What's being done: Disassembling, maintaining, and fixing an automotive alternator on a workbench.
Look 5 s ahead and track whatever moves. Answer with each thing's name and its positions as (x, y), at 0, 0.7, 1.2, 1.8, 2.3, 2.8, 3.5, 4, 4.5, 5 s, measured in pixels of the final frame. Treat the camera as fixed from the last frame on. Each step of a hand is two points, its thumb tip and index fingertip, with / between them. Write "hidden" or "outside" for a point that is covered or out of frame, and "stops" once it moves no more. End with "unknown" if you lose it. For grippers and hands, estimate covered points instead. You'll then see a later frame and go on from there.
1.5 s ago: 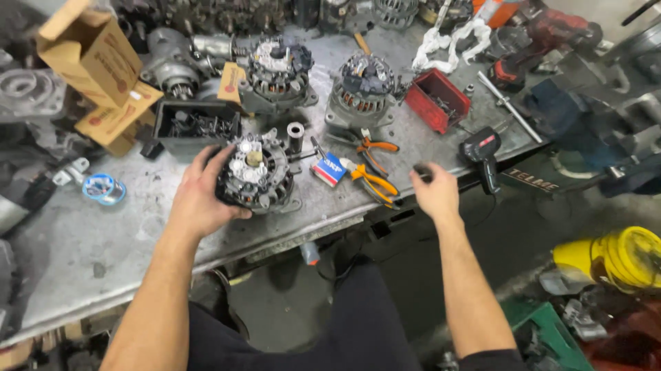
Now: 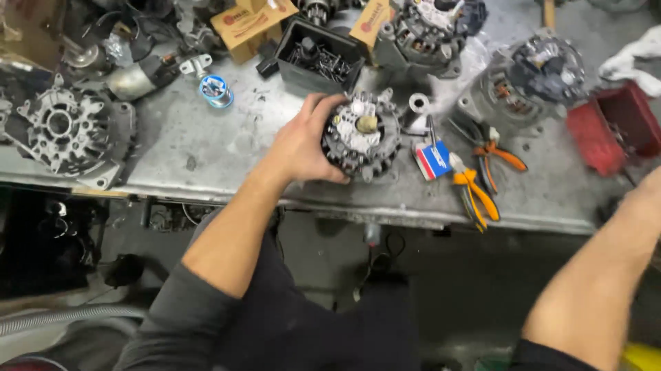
open alternator with exposed rectifier: (362, 136) (348, 135) (356, 143) stops
black-handled screwdriver: hidden (368, 211) (369, 221) (347, 217) (368, 216) (356, 222) (363, 210) (385, 197) (384, 223) (384, 214)
left hand: (343, 182)/(345, 99) (339, 185)/(321, 103) (343, 193)/(331, 113) (346, 192)/(336, 114) stops

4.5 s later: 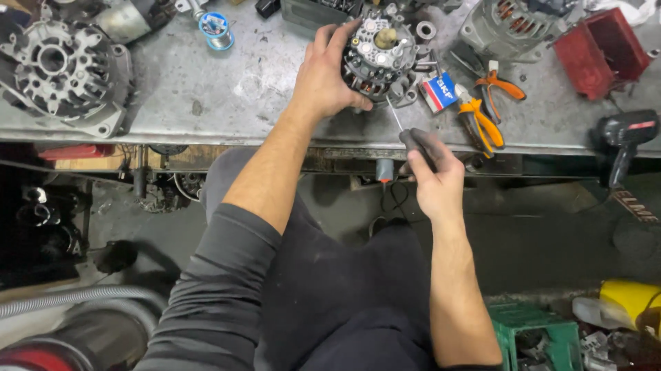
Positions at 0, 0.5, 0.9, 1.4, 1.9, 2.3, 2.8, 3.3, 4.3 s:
black-handled screwdriver: (406, 137) (405, 129) (416, 118) (415, 118) (414, 116) (372, 118) (403, 95) (409, 117) (400, 130)
right hand: (411, 149)/(413, 128) (411, 144)/(414, 125) (430, 128)/(425, 112) (426, 129)/(421, 114) (423, 123)/(420, 109) (360, 124)/(372, 127) (414, 94)/(408, 95) (412, 125)/(410, 116) (398, 144)/(409, 127)

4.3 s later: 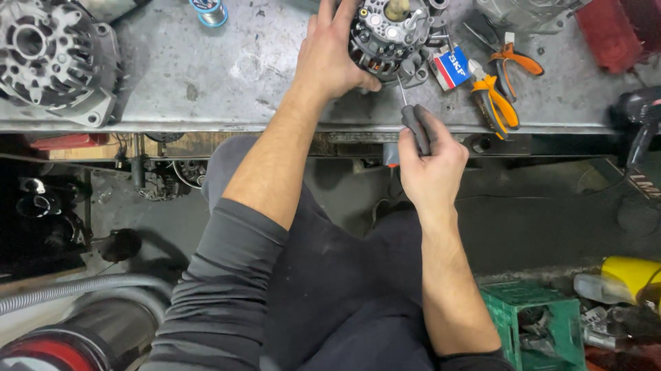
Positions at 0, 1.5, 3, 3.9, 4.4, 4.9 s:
open alternator with exposed rectifier: (390, 33) (389, 30) (384, 40) (384, 22) (377, 43) (375, 45)
black-handled screwdriver: (409, 113) (408, 100) (444, 100) (435, 100) (423, 105) (423, 105)
metal T-handle socket wrench: hidden hidden hidden hidden (461, 43) (462, 28)
left hand: (370, 91)/outside (369, 92)/outside (352, 88)/outside (351, 82)/outside (349, 94)/outside (347, 101)/outside
right hand: (407, 129)/(419, 109) (398, 122)/(413, 100) (435, 116)/(443, 101) (416, 121)/(447, 88) (452, 44)/(468, 32) (468, 28)/(479, 26)

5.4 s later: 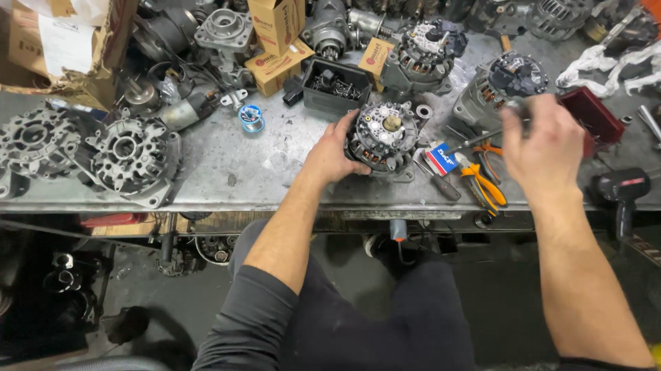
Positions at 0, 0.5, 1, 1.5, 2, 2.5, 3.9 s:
metal T-handle socket wrench: (483, 137) (425, 134) (412, 131) (432, 120) (407, 135) (399, 143) (403, 131)
left hand: (365, 176)/(355, 108) (364, 176)/(350, 109) (375, 179)/(350, 109) (386, 170)/(347, 125) (385, 187)/(356, 108) (382, 188)/(355, 108) (380, 180)/(354, 106)
right hand: (510, 115)/(524, 116) (426, 118)/(443, 114) (406, 138)/(415, 121) (443, 93)/(461, 99) (410, 105)/(426, 112) (394, 149)/(403, 131) (403, 113)/(412, 112)

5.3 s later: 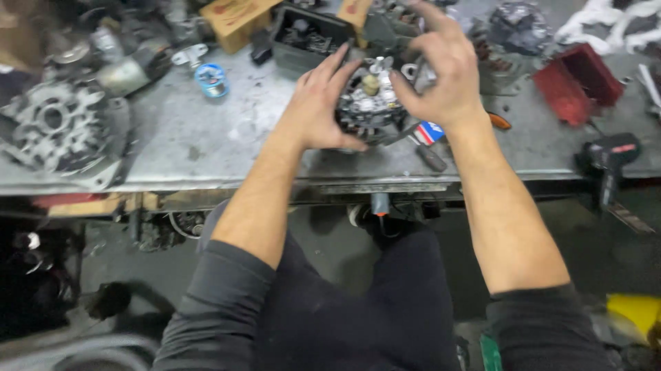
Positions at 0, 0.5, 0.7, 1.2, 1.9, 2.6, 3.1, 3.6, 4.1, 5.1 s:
metal T-handle socket wrench: (421, 85) (434, 87) (428, 67) (426, 43) (415, 115) (425, 84) (424, 91) (421, 72) (423, 103) (394, 113)
left hand: (360, 150)/(358, 60) (352, 156)/(352, 64) (364, 156)/(345, 68) (384, 149)/(342, 79) (381, 154)/(345, 81) (370, 140)/(339, 57) (371, 156)/(353, 64) (383, 151)/(344, 67) (369, 157)/(346, 66) (381, 155)/(337, 78)
right hand: (400, 66)/(417, 35) (435, 51)/(453, 63) (434, 25)/(443, 44) outside (392, 84)/(420, 105) (416, 56)/(437, 59) (432, 49)/(445, 65) (428, 27)/(434, 38) (416, 71)/(433, 96) (385, 73)/(410, 88)

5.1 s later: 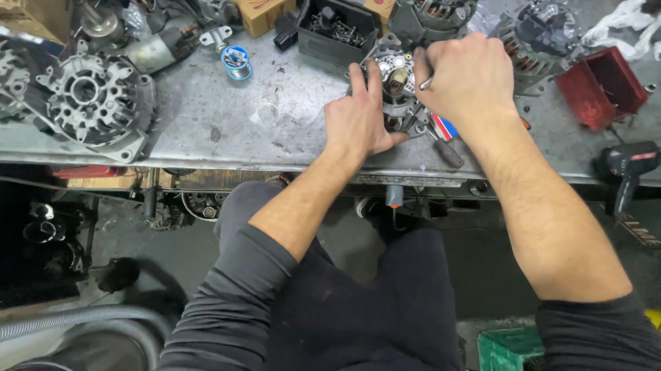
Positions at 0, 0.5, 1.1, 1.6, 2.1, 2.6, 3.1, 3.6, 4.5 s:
open alternator with exposed rectifier: (395, 90) (397, 82) (396, 91) (396, 84) (393, 87) (399, 89) (390, 95) (400, 85) (410, 77)
metal T-handle socket wrench: (422, 98) (456, 67) (452, 75) (451, 57) (450, 42) (445, 98) (430, 102) (434, 68) (457, 70)
left hand: (404, 142)/(365, 58) (394, 129)/(362, 67) (371, 135)/(373, 43) (386, 138)/(361, 48) (387, 141)/(356, 53) (386, 141)/(372, 47) (374, 140)/(385, 48) (415, 137)/(368, 56) (430, 126)/(382, 46)
right hand: (418, 55)/(442, 72) (428, 75)/(462, 55) (459, 38)/(471, 49) unknown

